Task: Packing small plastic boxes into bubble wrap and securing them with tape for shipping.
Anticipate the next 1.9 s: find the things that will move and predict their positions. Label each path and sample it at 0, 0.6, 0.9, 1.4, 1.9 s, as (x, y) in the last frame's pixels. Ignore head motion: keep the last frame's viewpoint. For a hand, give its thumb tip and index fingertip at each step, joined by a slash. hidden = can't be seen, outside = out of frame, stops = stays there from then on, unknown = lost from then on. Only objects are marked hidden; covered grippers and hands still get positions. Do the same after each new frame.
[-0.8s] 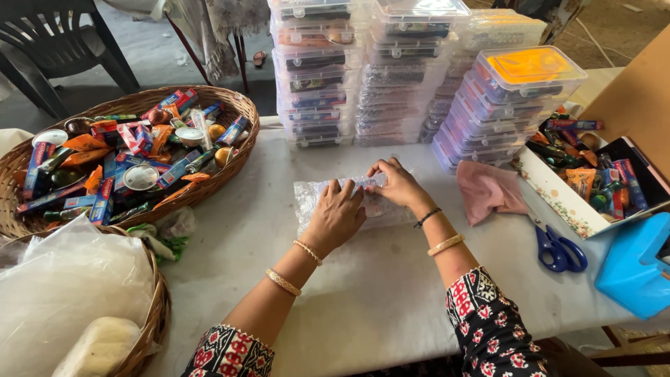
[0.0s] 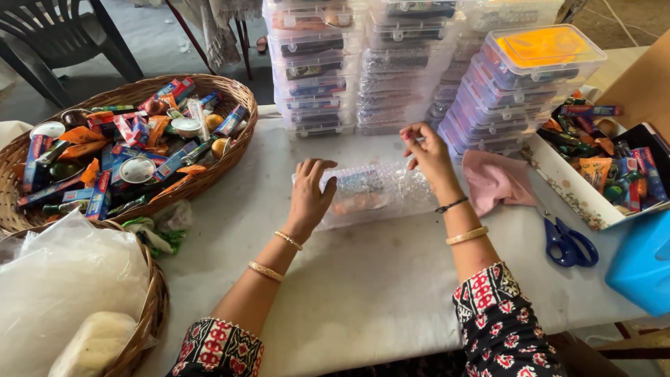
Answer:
bubble-wrapped plastic box: (366, 194) (365, 202) (365, 201) (381, 165) (367, 170)
left hand: (334, 180)/(334, 163) (348, 201)/(330, 184) (354, 204)/(332, 188) (369, 199)/(343, 165) (373, 186)/(344, 143)
right hand: (403, 138)/(402, 135) (396, 170)/(413, 150) (404, 191)/(423, 188) (392, 154)/(414, 111) (375, 185)/(391, 112)

